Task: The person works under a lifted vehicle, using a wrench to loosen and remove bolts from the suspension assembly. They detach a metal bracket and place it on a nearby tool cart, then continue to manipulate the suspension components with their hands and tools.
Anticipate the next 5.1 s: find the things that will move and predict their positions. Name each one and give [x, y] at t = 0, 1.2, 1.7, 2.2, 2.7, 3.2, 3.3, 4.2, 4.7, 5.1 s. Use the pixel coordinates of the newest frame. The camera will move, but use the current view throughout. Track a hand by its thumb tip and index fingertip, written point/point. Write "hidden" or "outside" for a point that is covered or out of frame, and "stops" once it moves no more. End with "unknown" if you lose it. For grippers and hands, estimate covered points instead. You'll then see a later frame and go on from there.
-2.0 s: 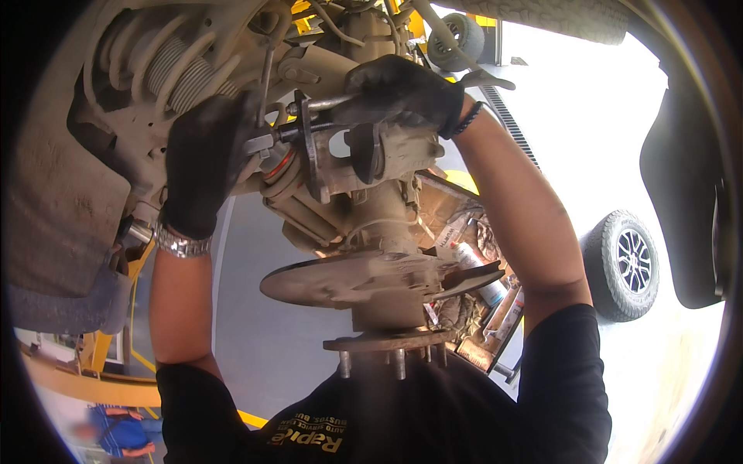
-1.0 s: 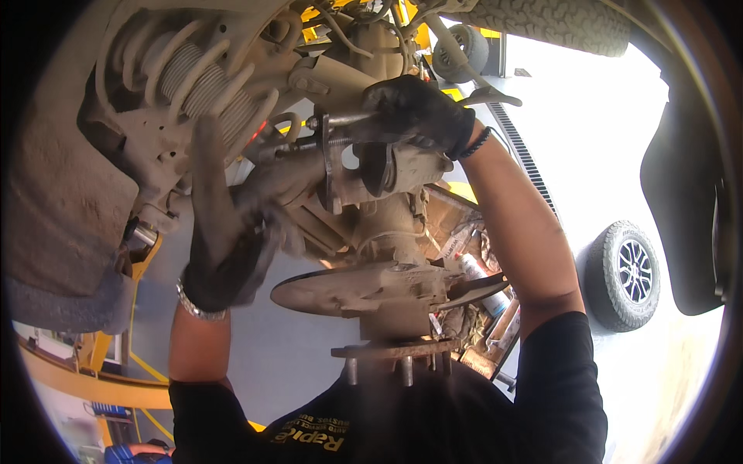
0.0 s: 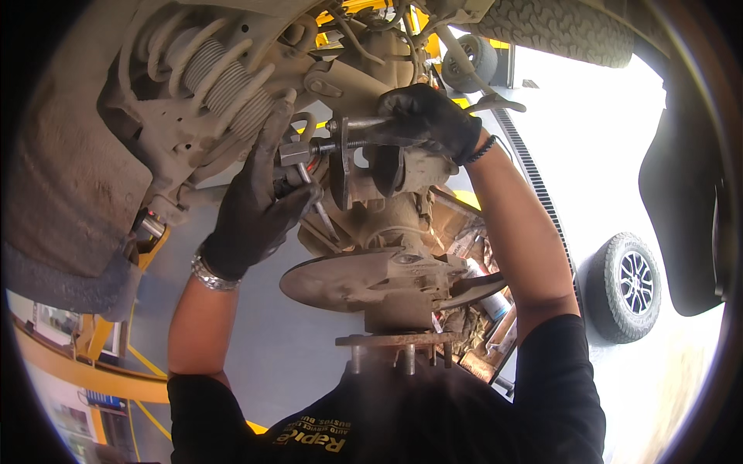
metal brake piston spreader tool with T-handle: [341, 146] [356, 155] [336, 151] [333, 152] [330, 156] [329, 151] [325, 158] [333, 145] [329, 154] [324, 143]
left hand: [301, 181]/[281, 118] [314, 182]/[301, 140] [297, 171]/[313, 179] [297, 174]/[280, 126] [290, 158]/[280, 116] [283, 175]/[284, 138] [289, 183]/[277, 135] [281, 172]/[282, 134] [286, 156]/[282, 123] [277, 158]/[271, 125]
right hand: [372, 124]/[388, 132] [390, 148]/[398, 128] [379, 147]/[364, 127] [372, 120]/[367, 122] [369, 132]/[368, 133] [369, 133]/[361, 120] [363, 132]/[358, 121] [370, 127]/[349, 117] [362, 134]/[361, 124] [366, 126]/[351, 115]

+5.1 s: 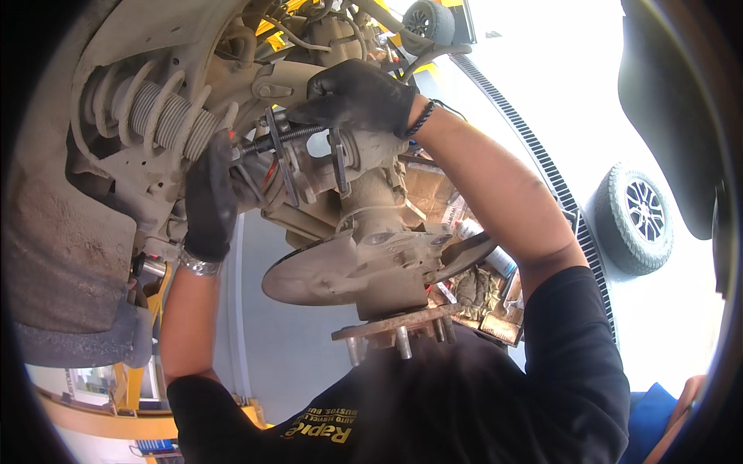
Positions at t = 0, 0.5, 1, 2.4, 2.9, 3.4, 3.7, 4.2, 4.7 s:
metal brake piston spreader tool with T-handle: [280, 142] [287, 141] [284, 143] [296, 139] [322, 120] [313, 138] [325, 127] [289, 91] [298, 82]
left hand: [239, 169]/[227, 139] [268, 171]/[247, 133] [245, 153]/[244, 121] [236, 137]/[227, 102] [277, 142]/[266, 113] [271, 174]/[272, 144] [297, 180]/[293, 126] [259, 116]/[263, 81] [241, 92]/[243, 66]
right hand: [318, 113]/[299, 107] [319, 114]/[309, 107] [314, 118]/[313, 107] [335, 116]/[318, 107] [357, 111]/[326, 94] [347, 100]/[336, 95] [361, 104]/[336, 92] [318, 100]/[310, 94] [342, 105]/[327, 92]

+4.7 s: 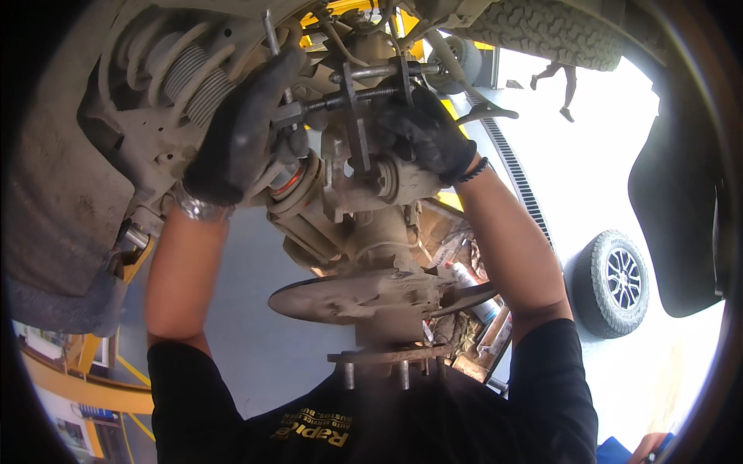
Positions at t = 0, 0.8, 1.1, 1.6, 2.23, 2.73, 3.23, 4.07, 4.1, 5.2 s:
metal brake piston spreader tool with T-handle: [351, 101] [365, 97] [353, 107] [359, 106] [340, 118] [336, 112] [335, 112] [349, 108] [351, 112] [338, 101]
left hand: [297, 94]/[297, 65] [292, 97]/[311, 73] [300, 133]/[295, 90] [292, 135]/[278, 95] [301, 146]/[294, 99] [286, 101]/[290, 80] [288, 130]/[289, 101] [294, 113]/[298, 79] [293, 111]/[295, 77] [272, 115]/[267, 60]
right hand: [384, 136]/[373, 119] [395, 120]/[384, 99] [387, 127]/[377, 108] [396, 125]/[379, 97] [372, 121]/[363, 108] [361, 131]/[355, 110] [366, 122]/[357, 101] [385, 115]/[371, 102] [388, 114]/[374, 105] [362, 112]/[358, 103]

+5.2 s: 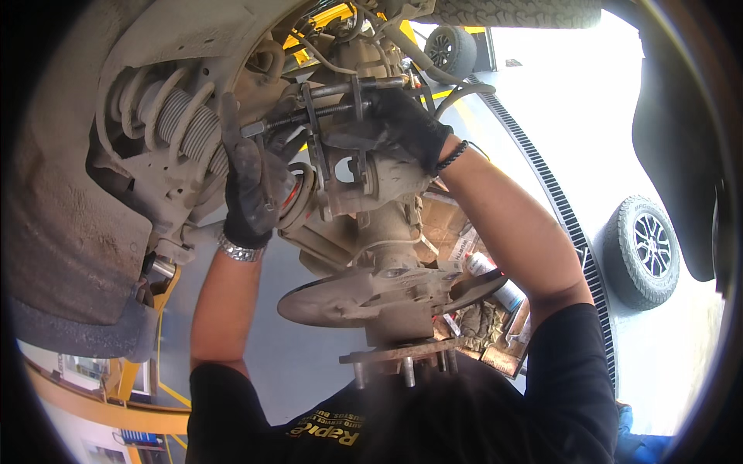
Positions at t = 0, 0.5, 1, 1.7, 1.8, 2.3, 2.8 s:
metal brake piston spreader tool with T-handle: [312, 115] [313, 118] [312, 140] [302, 119] [306, 113] [295, 125] [299, 120]
left hand: [248, 143]/[239, 92] [281, 198]/[249, 100] [230, 144]/[251, 121] [217, 162]/[244, 131] [266, 175]/[238, 119] [246, 146]/[226, 104] [233, 145]/[224, 119]
right hand: [339, 120]/[338, 112] [338, 133]/[338, 126] [346, 153]/[338, 132] [335, 137]/[325, 119] [332, 134]/[321, 117] [332, 142]/[326, 120] [354, 104]/[331, 101]

